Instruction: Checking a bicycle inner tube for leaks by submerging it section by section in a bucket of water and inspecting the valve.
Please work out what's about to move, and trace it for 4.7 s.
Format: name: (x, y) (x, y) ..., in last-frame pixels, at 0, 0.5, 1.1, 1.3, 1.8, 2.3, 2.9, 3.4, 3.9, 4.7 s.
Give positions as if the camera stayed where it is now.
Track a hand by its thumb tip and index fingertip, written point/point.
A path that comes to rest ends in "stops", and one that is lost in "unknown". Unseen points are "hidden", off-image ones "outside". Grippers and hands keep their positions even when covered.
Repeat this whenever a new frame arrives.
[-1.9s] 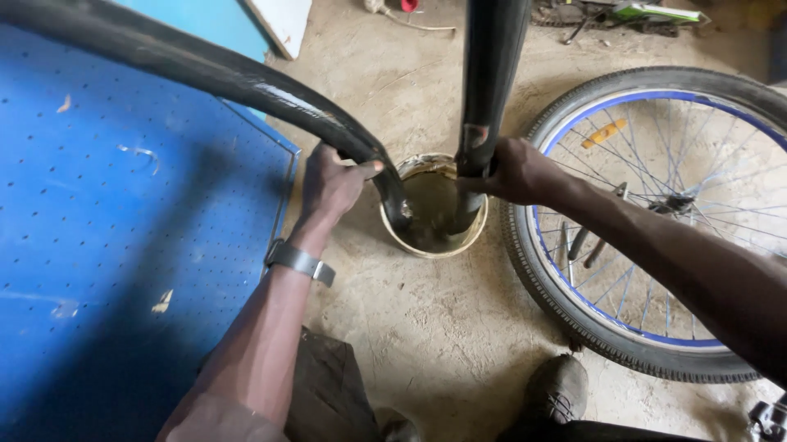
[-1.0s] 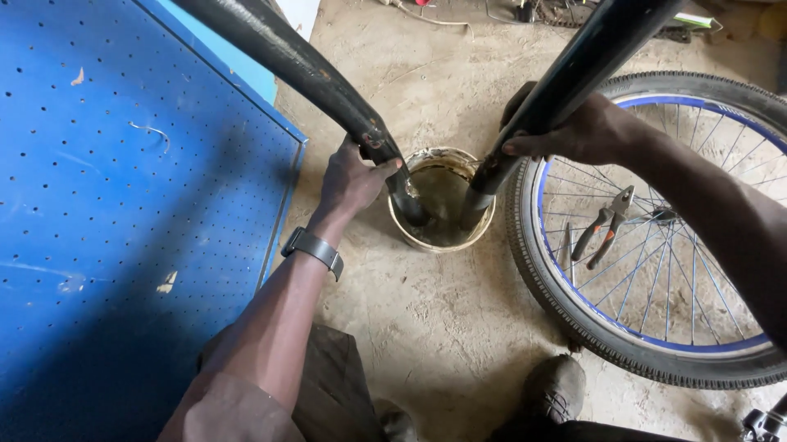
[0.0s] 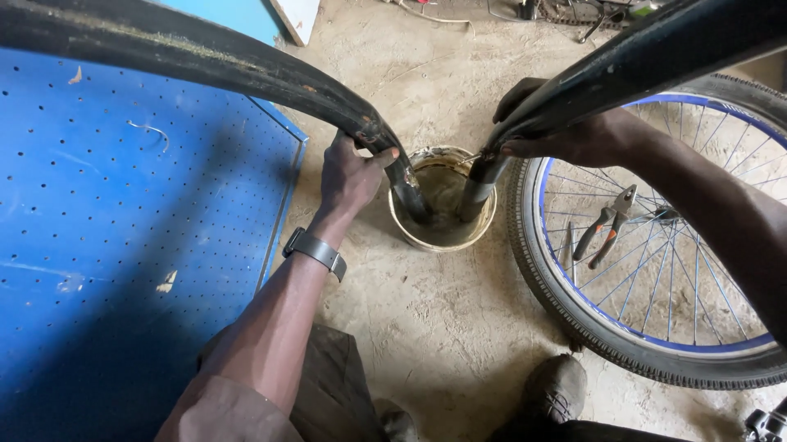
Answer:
left hand: (398, 152)/(374, 139) (398, 151)/(372, 136) (393, 139)/(366, 125) (393, 139)/(366, 126) (391, 127)/(360, 105) (403, 156)/(370, 127) (400, 146)/(369, 119) (395, 143)/(364, 118) (399, 143)/(364, 117) (393, 137)/(357, 115)
right hand: (507, 151)/(492, 126) (508, 151)/(493, 125) (491, 163)/(483, 132) (493, 162)/(489, 133) (483, 172)/(487, 155) (484, 168)/(503, 159) (479, 171)/(489, 168) (477, 170)/(487, 166) (477, 167)/(486, 161) (463, 186)/(478, 174)

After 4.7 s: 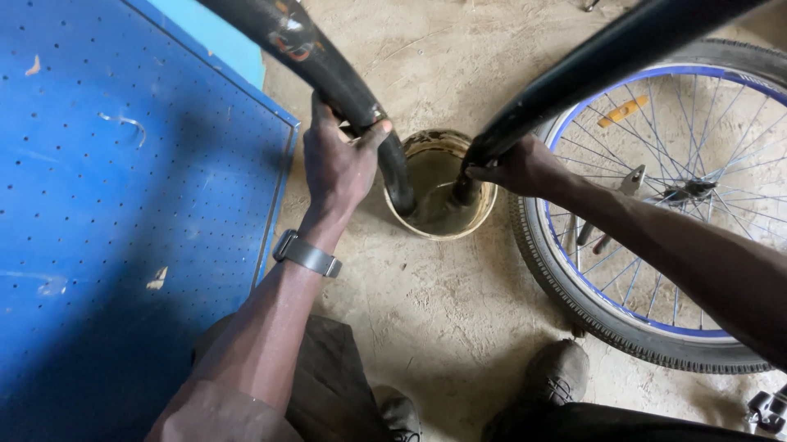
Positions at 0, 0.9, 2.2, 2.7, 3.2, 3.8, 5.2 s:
black bicycle inner tube: (398, 188) (398, 194) (400, 193) (400, 196) (401, 195) (403, 197) (442, 169)
left hand: (386, 121)/(346, 98) (390, 139)/(355, 117) (380, 131)/(350, 122) (384, 136)/(350, 121) (386, 136)/(351, 122) (383, 133)/(350, 120) (295, 79)/(248, 54)
right hand: (463, 172)/(479, 158) (473, 133)/(484, 118) (463, 166)/(472, 148) (458, 167)/(471, 148) (457, 163)/(471, 148) (460, 161)/(481, 147) outside

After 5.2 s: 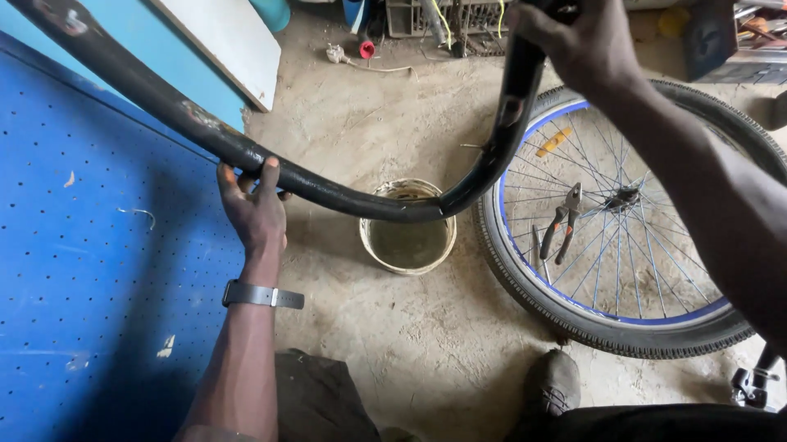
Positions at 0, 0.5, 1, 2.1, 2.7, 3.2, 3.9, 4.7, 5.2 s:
black bicycle inner tube: (393, 210) (389, 210) (368, 132) (368, 178) (371, 145) (365, 162) (408, 230) (491, 249) outside
left hand: (272, 161)/(234, 148) (299, 178)/(267, 167) (289, 153)/(246, 150) (258, 159)/(215, 155) (253, 147)/(208, 141) (254, 156)/(204, 147) (282, 162)/(257, 157) (371, 137)/(351, 120) (404, 186)/(338, 48)
right hand: (508, 15)/(531, 8) (509, 50)/(532, 26) (537, 26)/(547, 28) (512, 36)/(520, 36) (503, 53)/(513, 39) (492, 33)/(526, 10) (575, 5)/outside unknown

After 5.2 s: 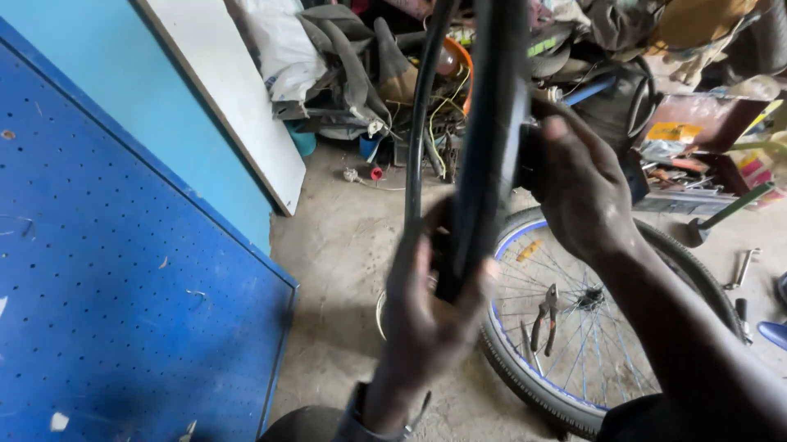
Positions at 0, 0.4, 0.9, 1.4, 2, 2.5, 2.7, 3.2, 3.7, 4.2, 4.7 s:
black bicycle inner tube: (486, 172) (393, 176) (346, 190) (344, 174) (335, 179) (324, 182) (329, 180) (323, 180) stops
left hand: (488, 263)/(452, 206) (390, 219)/(396, 186) (365, 209)/(361, 212) (349, 197)/(366, 202) (341, 204)/(354, 207) (330, 205)/(346, 207) (334, 206)/(348, 208) (328, 206)/(342, 206) (332, 210)/(343, 209) stops
right hand: (538, 135)/(500, 121) (410, 197)/(397, 184) (391, 201)/(382, 200) (405, 172)/(394, 197) (389, 188)/(389, 203) (389, 186)/(384, 198) (387, 190)/(385, 196) (388, 189)/(383, 191) (385, 197)/(378, 192) (384, 202)/(374, 191) (386, 205)/(374, 190)

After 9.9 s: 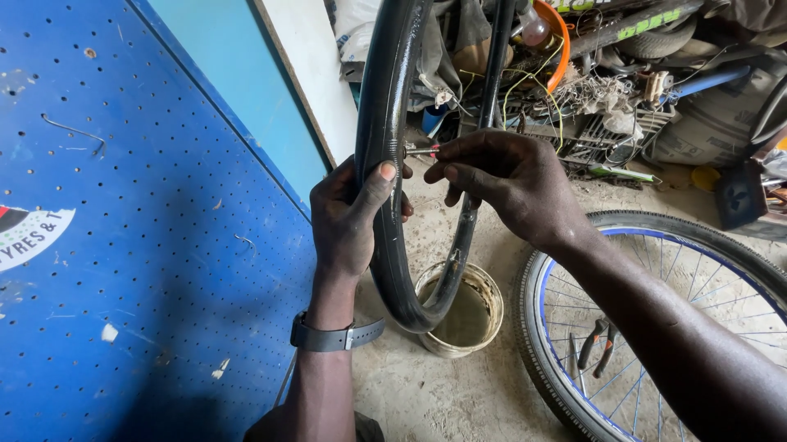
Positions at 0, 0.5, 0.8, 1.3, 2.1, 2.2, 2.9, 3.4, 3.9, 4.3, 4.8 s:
black bicycle inner tube: (381, 138) (382, 138) (383, 138) (385, 138) (384, 138) (385, 139) (391, 139) (393, 140) stops
left hand: (387, 174)/(399, 176) (387, 173)/(399, 177) (389, 173)/(400, 176) (391, 173)/(399, 176) (392, 173)/(401, 175) (392, 172)/(402, 176) (397, 172)/(407, 176) (399, 172)/(408, 177) (403, 172)/(413, 178) stops
right hand: (446, 171)/(436, 153) (446, 171)/(436, 153) (446, 172)/(436, 153) (447, 169)/(439, 154) (447, 166)/(438, 155) (447, 160)/(439, 156) (448, 163)/(450, 166) (448, 164)/(453, 168) (449, 165)/(455, 168) stops

